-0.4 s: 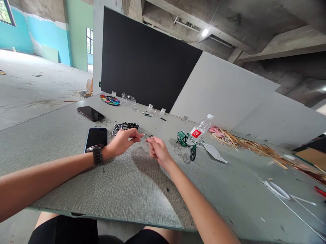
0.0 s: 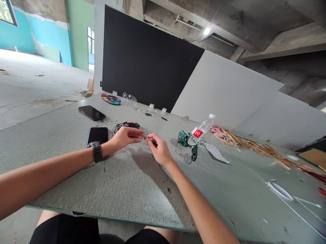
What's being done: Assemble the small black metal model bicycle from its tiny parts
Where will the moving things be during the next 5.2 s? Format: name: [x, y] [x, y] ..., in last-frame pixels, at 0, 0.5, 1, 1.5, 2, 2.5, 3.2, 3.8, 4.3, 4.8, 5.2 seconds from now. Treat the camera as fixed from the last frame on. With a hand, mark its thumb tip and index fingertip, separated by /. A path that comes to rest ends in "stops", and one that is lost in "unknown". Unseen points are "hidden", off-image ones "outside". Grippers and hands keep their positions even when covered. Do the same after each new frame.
small black screwdriver: [153, 142] [152, 136] [153, 140] [155, 139] [154, 142] [149, 140] [147, 145] [146, 143] [145, 142] [167, 141] [160, 139]
left hand: [142, 140]/[144, 133] [142, 142]/[143, 131] [142, 141]/[142, 136] [142, 137]/[141, 134] [142, 139]/[140, 135] [142, 140]/[139, 137] [142, 142]/[141, 143] [140, 139]/[138, 136] [140, 139]/[139, 137] [140, 135]/[140, 134] [140, 138]/[137, 135]
right hand: [148, 138]/[146, 140] [151, 134]/[149, 137] [148, 137]/[145, 137] [152, 139]/[149, 139] [151, 140]/[148, 140] [153, 143]/[148, 140] [147, 143]/[148, 149] [147, 142]/[146, 144] [146, 138]/[146, 145] [164, 140]/[163, 142] [154, 137]/[152, 142]

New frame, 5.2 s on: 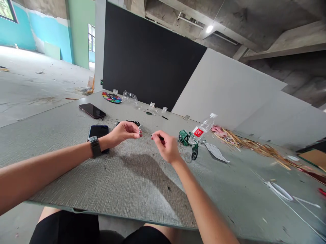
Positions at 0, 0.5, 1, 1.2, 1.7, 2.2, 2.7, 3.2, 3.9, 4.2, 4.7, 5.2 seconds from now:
small black screwdriver: [160, 138] [153, 141] [153, 141] [149, 140] [144, 140] [146, 134] [160, 141] hidden hidden hidden hidden [157, 155]
tiny silver handlebar: [140, 130] [140, 132] [141, 132] [140, 132] [139, 135] [141, 129] [141, 135] [141, 139] [142, 145] [144, 144] [146, 140] [149, 127]
black model bicycle: [129, 123] [129, 123] [129, 123] [129, 123] [129, 123] [129, 123] [129, 123] [129, 123] [128, 123] [130, 127] [137, 130] [141, 134]
left hand: [141, 137]/[138, 134] [141, 139]/[138, 135] [141, 139]/[138, 136] [141, 139]/[137, 136] [140, 140]/[137, 138] [141, 132]/[141, 133] [143, 134]/[142, 139] [144, 143]/[143, 140] [127, 132]/[121, 122] [129, 132]/[124, 116] [136, 129]/[136, 124] [141, 131]/[140, 133]
right hand: [154, 136]/[152, 140] [148, 139]/[147, 144] [148, 140]/[145, 143] [147, 141]/[143, 142] [149, 145]/[143, 140] [151, 138]/[147, 135] [159, 141]/[157, 141] [140, 145]/[138, 140] [141, 146]/[139, 145] [143, 144]/[140, 142] [147, 141]/[142, 137] [151, 129]/[148, 125]

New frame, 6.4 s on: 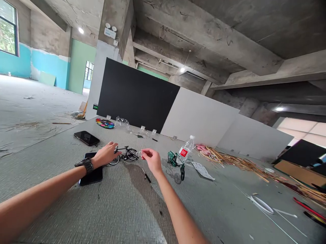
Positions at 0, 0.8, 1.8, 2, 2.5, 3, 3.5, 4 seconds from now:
tiny silver handlebar: [141, 153] [132, 159] stops
left hand: [122, 150]/[119, 145] [133, 159]/[132, 160] [132, 157]/[132, 158] [132, 158]/[132, 159] [133, 158]/[132, 159] [132, 157]/[131, 158] [133, 157]/[131, 158] [133, 157]/[131, 160]
right hand: [141, 152]/[141, 152] [145, 159]/[140, 157] [136, 155]/[136, 154] [136, 155]/[136, 155] [136, 155]/[135, 154] [136, 154]/[136, 155] [135, 156]/[136, 155] [134, 158]/[135, 157]

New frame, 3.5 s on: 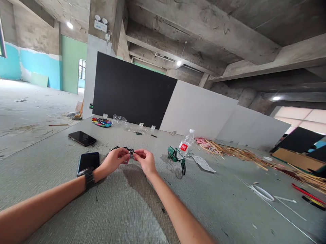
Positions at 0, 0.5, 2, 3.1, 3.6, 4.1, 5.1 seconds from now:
right hand: [133, 153]/[135, 152] [132, 156]/[134, 154] [136, 152]/[134, 150] [132, 154]/[132, 154] [131, 155]/[132, 154] [132, 154]/[132, 153] [130, 160]/[130, 157]

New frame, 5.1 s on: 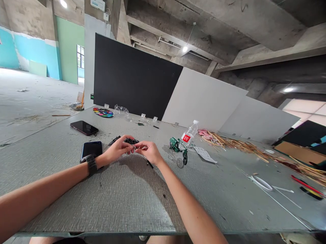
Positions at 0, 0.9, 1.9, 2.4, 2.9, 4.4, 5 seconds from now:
tiny silver handlebar: [133, 149] [129, 145] [129, 141] [129, 142] [129, 142] [131, 144] [111, 124]
left hand: [133, 146]/[134, 140] [132, 144]/[132, 147] [132, 143]/[133, 144] [132, 143]/[132, 146] [133, 144]/[132, 146] [135, 146]/[134, 148] [118, 124]/[113, 127]
right hand: [134, 150]/[133, 147] [147, 148]/[146, 150] [134, 147]/[133, 145] [134, 147]/[132, 146] [131, 149]/[132, 148] [134, 147]/[134, 145] [129, 146]/[129, 138]

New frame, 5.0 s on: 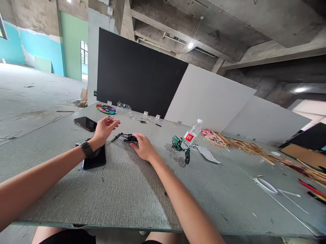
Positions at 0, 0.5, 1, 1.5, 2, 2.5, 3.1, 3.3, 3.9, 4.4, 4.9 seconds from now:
tiny silver handlebar: [113, 121] [124, 136] [128, 138] [120, 124] [130, 136] [132, 137] [136, 140] [138, 137] [136, 135] stops
black model bicycle: [128, 138] [130, 141] [133, 145] [131, 144] [133, 145] stops
left hand: [120, 121]/[115, 123] [127, 140]/[122, 140] [130, 145]/[126, 144] [122, 125]/[124, 127] [131, 137]/[133, 143] [133, 141]/[133, 145] [135, 143]/[135, 144] [133, 142]/[134, 137] [134, 143]/[132, 132] stops
right hand: [131, 143]/[132, 135] [135, 144]/[137, 144] [137, 143]/[140, 137] [137, 142]/[138, 137] [139, 142]/[139, 136] [136, 141]/[128, 138] [139, 141]/[136, 138] [142, 138]/[140, 137] [140, 137]/[135, 133] [139, 137]/[134, 132] [137, 138]/[134, 133]

